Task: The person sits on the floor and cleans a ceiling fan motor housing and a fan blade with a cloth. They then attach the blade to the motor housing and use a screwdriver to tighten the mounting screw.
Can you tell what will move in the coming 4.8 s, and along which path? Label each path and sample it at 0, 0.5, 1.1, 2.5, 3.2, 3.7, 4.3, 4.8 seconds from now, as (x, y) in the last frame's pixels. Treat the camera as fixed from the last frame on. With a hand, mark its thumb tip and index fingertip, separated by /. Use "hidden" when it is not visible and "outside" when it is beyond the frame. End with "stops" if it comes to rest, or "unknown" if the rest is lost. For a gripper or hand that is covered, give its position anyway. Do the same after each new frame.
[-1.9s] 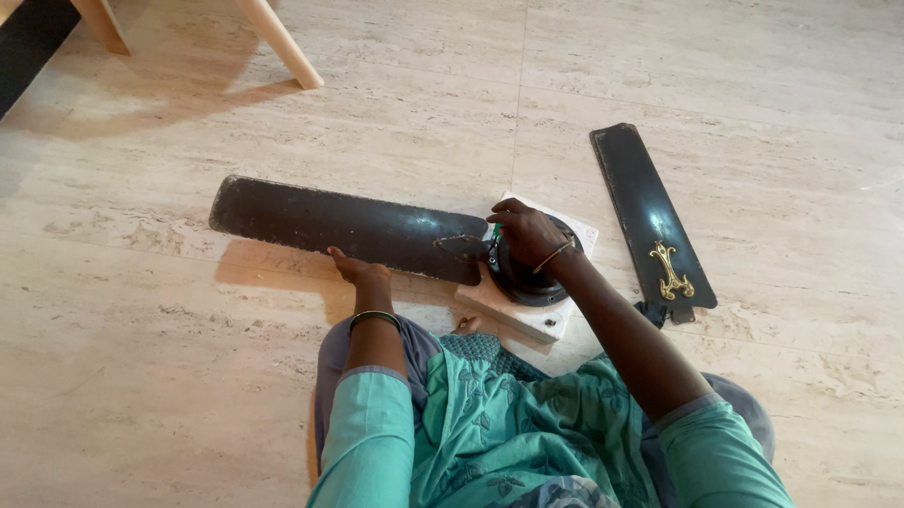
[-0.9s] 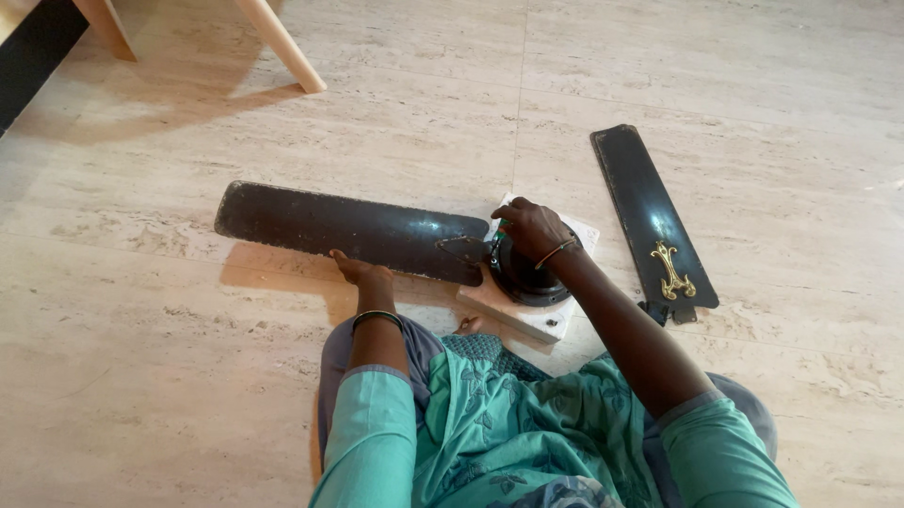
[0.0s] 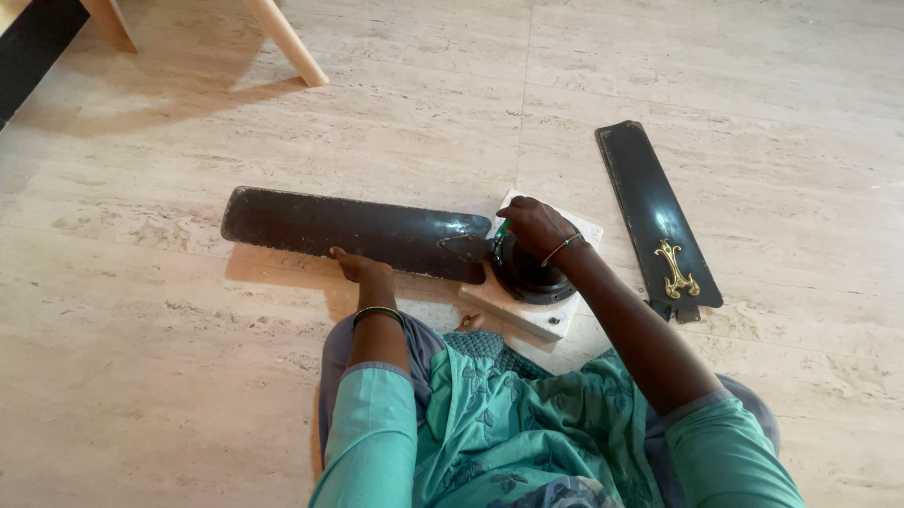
green-handled screwdriver: (503, 229) (501, 235) (499, 236) (580, 317) (530, 328) (539, 329) (534, 328) (533, 341)
left hand: (330, 251)/(344, 258) (361, 237)/(365, 244) (369, 242)/(365, 247) stops
right hand: (506, 230)/(498, 215) (506, 228)/(502, 222) (505, 226)/(505, 221) (587, 327)/(597, 314) (533, 349)/(539, 343) (543, 351)/(550, 344) (536, 350)/(543, 339) (539, 362)/(544, 351)

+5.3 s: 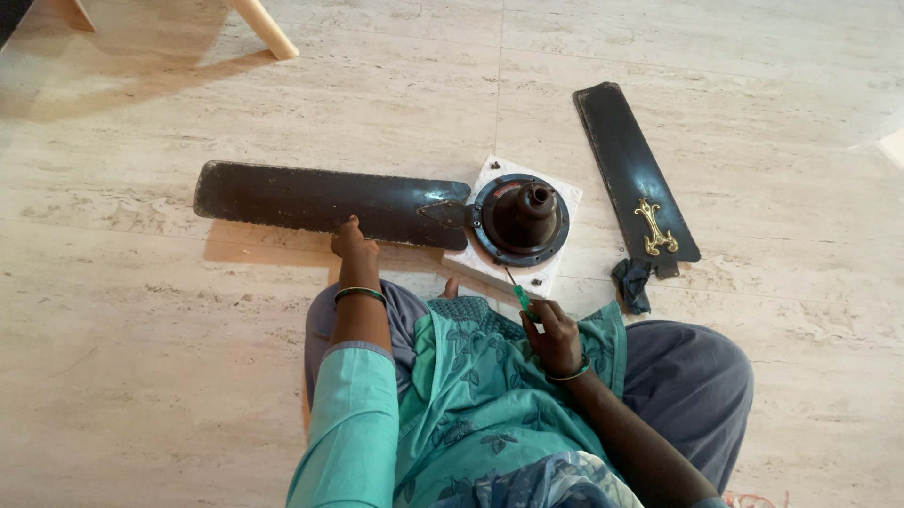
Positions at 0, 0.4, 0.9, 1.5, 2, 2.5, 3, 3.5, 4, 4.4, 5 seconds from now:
green-handled screwdriver: (518, 292) (512, 288) (511, 288) (497, 285) (509, 282) (509, 284) (500, 280) (496, 284) (496, 284) (495, 282) (505, 309)
small dark mounting screw: (493, 267) (492, 262) (490, 262) (483, 256) (485, 255) (482, 254) (481, 253) (472, 255) (472, 256) (473, 255) (486, 255)
right hand: (523, 315)/(530, 306) (517, 309)/(523, 298) (516, 310)/(522, 297) (502, 305)/(508, 295) (514, 298)/(523, 291) (513, 300)/(522, 293) (503, 299)/(513, 294) (502, 305)/(511, 299) (502, 305)/(511, 298) (502, 302)/(512, 295) (495, 260)/(488, 253)

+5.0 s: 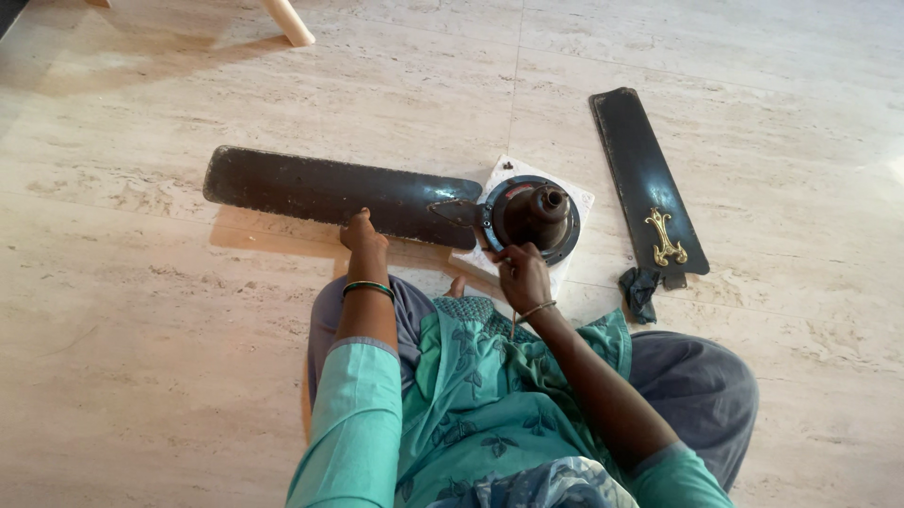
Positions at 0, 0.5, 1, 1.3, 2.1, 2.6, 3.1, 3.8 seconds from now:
green-handled screwdriver: (514, 313) hidden hidden hidden hidden hidden (528, 203) hidden
small dark mounting screw: (497, 258) hidden hidden hidden hidden hidden (488, 224) (488, 224)
right hand: (506, 263)/(499, 256) (487, 256)/(486, 250) (481, 226)/(488, 226) (481, 222)/(486, 222) (486, 223)/(490, 222) (488, 221)/(494, 217) (554, 170)/(550, 168) (487, 250)/(487, 232)

